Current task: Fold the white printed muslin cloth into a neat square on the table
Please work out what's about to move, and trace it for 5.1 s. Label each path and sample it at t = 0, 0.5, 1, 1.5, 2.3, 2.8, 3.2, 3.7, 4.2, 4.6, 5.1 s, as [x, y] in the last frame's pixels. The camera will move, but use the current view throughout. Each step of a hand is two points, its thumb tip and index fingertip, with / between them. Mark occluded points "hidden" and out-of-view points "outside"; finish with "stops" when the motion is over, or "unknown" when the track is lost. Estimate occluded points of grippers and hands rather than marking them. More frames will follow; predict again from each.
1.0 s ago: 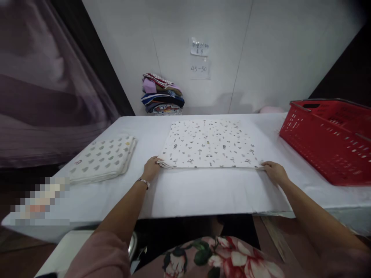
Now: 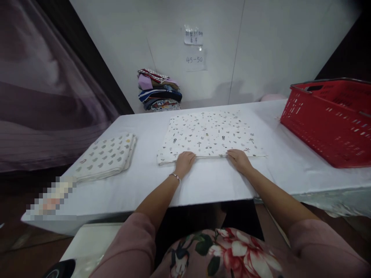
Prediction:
left hand: [195, 157]/[196, 157] [194, 157]/[196, 157] [194, 157]/[196, 158] [196, 160]/[196, 159] [194, 153]/[194, 157] [193, 150]/[193, 155] [193, 150]/[193, 155] [193, 156]/[195, 156] [184, 156]/[190, 154] [167, 134]/[170, 130] [171, 153]/[176, 151]
right hand: [228, 155]/[225, 154] [228, 155]/[224, 156] [229, 155]/[225, 155] [229, 157]/[225, 157] [230, 154]/[228, 154] [229, 156]/[226, 152] [232, 155]/[227, 152] [237, 153]/[232, 150] [246, 152]/[241, 150] [258, 130]/[253, 127] [255, 148]/[249, 146]

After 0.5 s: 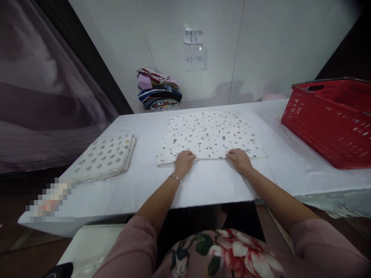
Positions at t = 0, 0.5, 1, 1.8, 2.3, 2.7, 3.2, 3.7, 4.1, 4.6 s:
left hand: [194, 157]/[196, 157] [194, 157]/[196, 158] [197, 160]/[196, 159] [194, 154]/[194, 157] [194, 151]/[193, 156] [194, 150]/[193, 156] [194, 157]/[196, 156] [184, 156]/[190, 154] [167, 134]/[170, 130] [171, 154]/[176, 152]
right hand: [229, 156]/[225, 156] [230, 156]/[226, 155] [230, 157]/[226, 157] [231, 155]/[229, 155] [230, 156]/[226, 153] [233, 156]/[228, 152] [238, 153]/[233, 150] [247, 152]/[242, 150] [259, 130]/[254, 127] [256, 149]/[249, 146]

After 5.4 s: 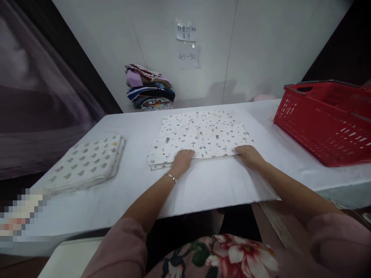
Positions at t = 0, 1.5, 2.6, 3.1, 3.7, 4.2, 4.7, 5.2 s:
left hand: [189, 158]/[195, 154] [200, 155]/[203, 157] [200, 155]/[203, 156] [200, 157]/[204, 157] [200, 156]/[204, 156] [202, 157]/[206, 158] [202, 157]/[206, 158] [207, 162]/[211, 163]
right hand: [240, 154]/[234, 151] [231, 153]/[228, 155] [234, 153]/[229, 154] [259, 148]/[255, 149] [253, 148]/[257, 151] [256, 153]/[261, 158] [254, 150]/[260, 155] [266, 154]/[268, 154]

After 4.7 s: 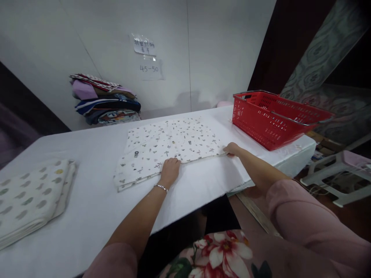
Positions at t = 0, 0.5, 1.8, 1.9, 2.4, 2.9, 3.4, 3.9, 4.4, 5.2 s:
white printed muslin cloth: [170, 145] [174, 148] [183, 150] [183, 150] [182, 151] [181, 151] [179, 152] stops
left hand: [177, 165]/[181, 165] [182, 168]/[186, 169] [133, 190]/[132, 184] [128, 192]/[123, 190] [129, 190]/[125, 191] [128, 193]/[123, 191] [128, 193]/[124, 191] [126, 194]/[126, 189] [129, 189]/[127, 197] [125, 192]/[127, 197]
right hand: [221, 149]/[226, 152] [230, 151]/[232, 150] [193, 169]/[191, 169] [193, 169]/[191, 169] [193, 170]/[191, 169] [187, 175]/[182, 170] [132, 191]/[128, 188] [134, 182]/[135, 185] [135, 182]/[137, 185] [133, 193]/[131, 193]

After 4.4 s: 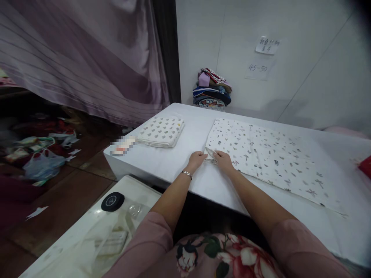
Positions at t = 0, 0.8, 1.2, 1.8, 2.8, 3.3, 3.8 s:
left hand: [207, 155]/[204, 159] [204, 155]/[204, 159] [204, 158]/[202, 152] [201, 156]/[200, 151] [200, 155]/[198, 152] [202, 152]/[201, 152] [202, 152]/[201, 151]
right hand: [214, 153]/[212, 156] [208, 160]/[206, 159] [213, 152]/[211, 155] [205, 158]/[204, 160] [306, 200]/[301, 193] [342, 206]/[340, 212] [325, 196]/[331, 204]

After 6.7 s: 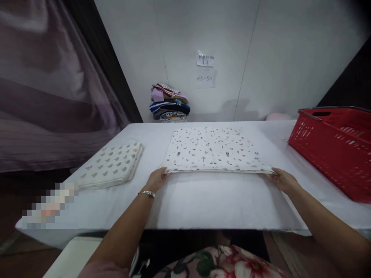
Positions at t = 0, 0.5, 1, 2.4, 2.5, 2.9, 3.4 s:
left hand: [167, 169]/[166, 168] [165, 176]/[161, 176] [197, 183]/[198, 179] [211, 177]/[210, 178] stops
right hand: [271, 170]/[270, 167] [271, 178]/[276, 177] [244, 182]/[241, 180] [227, 177]/[224, 177] [227, 176]/[224, 177] [227, 178]/[223, 177] [224, 179]/[222, 177]

